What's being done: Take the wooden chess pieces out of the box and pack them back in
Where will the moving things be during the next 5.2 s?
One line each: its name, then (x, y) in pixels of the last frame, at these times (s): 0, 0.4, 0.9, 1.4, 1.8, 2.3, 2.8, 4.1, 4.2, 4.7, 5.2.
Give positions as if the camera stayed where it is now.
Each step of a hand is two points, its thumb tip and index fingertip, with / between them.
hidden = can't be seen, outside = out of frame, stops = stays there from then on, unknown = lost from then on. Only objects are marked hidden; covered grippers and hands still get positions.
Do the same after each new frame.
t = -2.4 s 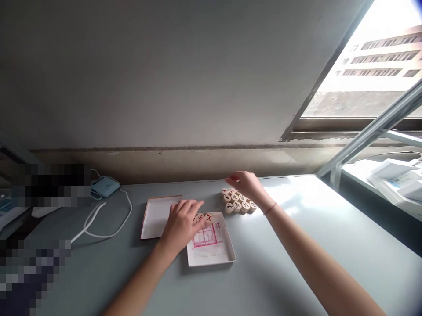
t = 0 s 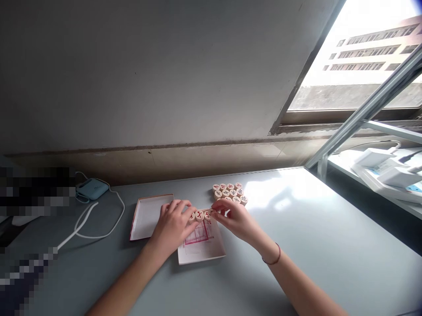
round wooden chess piece, red character: (216, 187) (216, 187) (216, 187) (213, 187) (212, 188) (191, 222) (195, 222) (196, 223) (190, 225) (186, 224) (185, 225)
shallow white box with folded paper chessboard: (201, 239) (201, 239) (201, 239) (204, 231) stops
left hand: (194, 219)/(196, 214) (182, 227)/(184, 220) (187, 265)/(191, 235) (192, 257)/(188, 234) (197, 258)/(191, 233) (187, 232)/(190, 220) (180, 224)/(184, 228) (193, 225)/(198, 228) (188, 224)/(193, 226) (184, 224)/(186, 229) (184, 225)/(187, 226)
right hand: (212, 212)/(212, 212) (210, 212)/(207, 215) (210, 216)/(207, 216) (213, 190)/(212, 188) (213, 188)/(211, 189) (188, 225)/(189, 222) (209, 203)/(211, 204) (214, 198)/(214, 199) (214, 198)/(214, 200) (210, 201)/(212, 204) (206, 210)/(205, 208)

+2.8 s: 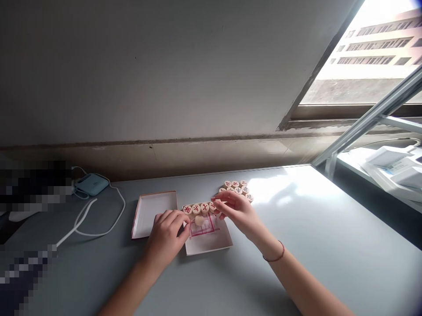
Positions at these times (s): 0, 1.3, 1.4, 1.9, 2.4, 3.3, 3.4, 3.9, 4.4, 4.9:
round wooden chess piece, red character: (199, 220) (201, 222) (194, 225) (189, 223) (188, 223) (193, 224) (192, 224) (190, 223) stops
left hand: (183, 223)/(188, 226) (197, 224)/(202, 227) (192, 223)/(197, 225) (187, 223)/(190, 228) (188, 223)/(190, 224) (184, 216)/(190, 209) (183, 216)/(190, 210) (183, 215)/(190, 209) (192, 231)/(195, 206) (187, 225)/(195, 206)
right hand: (215, 202)/(217, 202) (221, 197)/(220, 198) (220, 197)/(219, 198) (216, 200)/(217, 203) (211, 209)/(210, 206) (196, 226)/(194, 228) (194, 227)/(193, 229) (199, 228)/(193, 230) (203, 224)/(198, 216) (224, 183)/(225, 181)

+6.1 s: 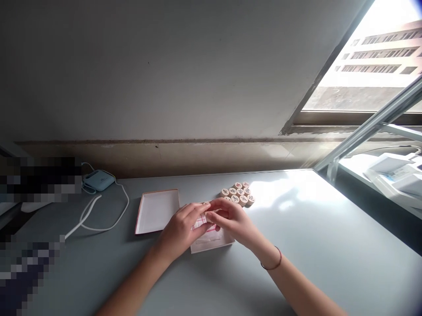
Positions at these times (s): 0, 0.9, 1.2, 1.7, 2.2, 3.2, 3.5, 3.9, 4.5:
round wooden chess piece, red character: (206, 207) (193, 203) (193, 203) (204, 220) (205, 222) (206, 224) (205, 223) (208, 218) (202, 217)
left hand: (210, 224)/(214, 206) (190, 206)/(191, 207) (191, 207)/(191, 207) (203, 223)/(206, 227) (203, 226)/(204, 229) (190, 220)/(196, 209) (190, 221)/(196, 209) (197, 222)/(202, 219) (195, 220)/(199, 209)
right hand: (208, 214)/(207, 212) (230, 195)/(230, 192) (233, 193)/(231, 191) (233, 192)/(232, 195) (230, 194)/(229, 198) (213, 230)/(206, 229) (208, 224)/(205, 226) (212, 220)/(213, 222) (205, 222)/(208, 225)

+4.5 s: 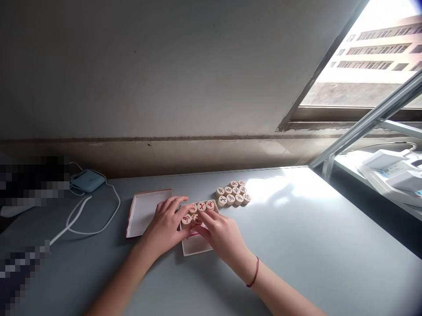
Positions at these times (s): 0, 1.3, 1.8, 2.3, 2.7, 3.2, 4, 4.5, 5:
round wooden chess piece, red character: (233, 183) (231, 181) (204, 210) (195, 214) (204, 218) (202, 218) (202, 214) stops
round wooden chess piece, red character: (241, 183) (241, 183) (241, 183) (241, 183) (241, 183) (241, 183) (241, 183) (240, 181) (235, 174)
left hand: (189, 221)/(193, 209) (201, 221)/(201, 203) (209, 212)/(215, 203) (196, 217)/(197, 218) (202, 220)/(204, 225) (200, 223)/(203, 206) (196, 217)/(198, 202) (192, 211)/(195, 194) (186, 206)/(192, 198)
right hand: (199, 223)/(202, 227) (229, 182)/(229, 178) (210, 203)/(210, 204) (225, 198)/(224, 196) (218, 206)/(218, 201) (214, 222)/(205, 217) (208, 216)/(207, 220) (240, 179)/(241, 180) (232, 177)/(233, 178)

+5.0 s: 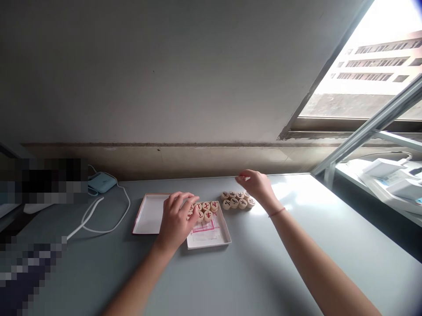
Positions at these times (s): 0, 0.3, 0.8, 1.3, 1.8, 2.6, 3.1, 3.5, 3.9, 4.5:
round wooden chess piece, red character: (239, 179) (220, 206) (218, 220) (218, 214) (216, 210) stops
round wooden chess piece, black character: (225, 195) (225, 195) (225, 195) (225, 195) (225, 195) (223, 191) (199, 211) (195, 228) stops
left hand: (194, 206)/(200, 199) (218, 214)/(223, 202) (215, 222)/(219, 223) (217, 214)/(218, 215) (203, 236)/(202, 207) (201, 243)/(194, 243) (196, 226)/(197, 207) (195, 229)/(198, 231) (197, 233)/(200, 233) (196, 249)/(190, 229)
right hand: (237, 181)/(238, 182) (221, 209)/(218, 205) (235, 198)/(232, 198) (228, 209)/(226, 208) (221, 214)/(216, 216) (224, 195)/(222, 196) (199, 211)/(198, 209) (212, 205)/(212, 207) (208, 212)/(207, 213) (200, 232)/(197, 234)

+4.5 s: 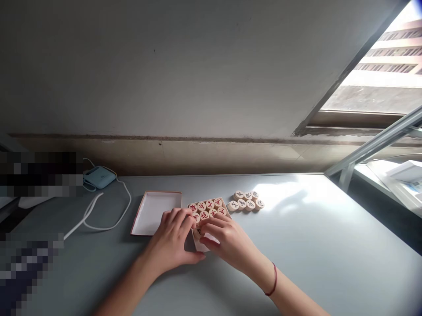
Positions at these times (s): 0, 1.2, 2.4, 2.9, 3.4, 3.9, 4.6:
round wooden chess piece, black character: (199, 232) (199, 222) hidden (199, 221) (199, 222) hidden hidden
round wooden chess piece, black character: (239, 194) (239, 192) (211, 220) (212, 223) (209, 222) (209, 218) (209, 218)
left hand: (199, 253)/(193, 233) (199, 239)/(194, 225) (209, 224)/(210, 229) (197, 222)/(199, 224) (200, 227)/(200, 225) (216, 240)/(218, 242) (217, 241)/(216, 236)
right hand: (204, 235)/(201, 238) (237, 194)/(236, 194) (231, 211)/(228, 206) (215, 227)/(211, 226) (212, 223)/(210, 224) (243, 194)/(242, 188) (241, 191)/(243, 177)

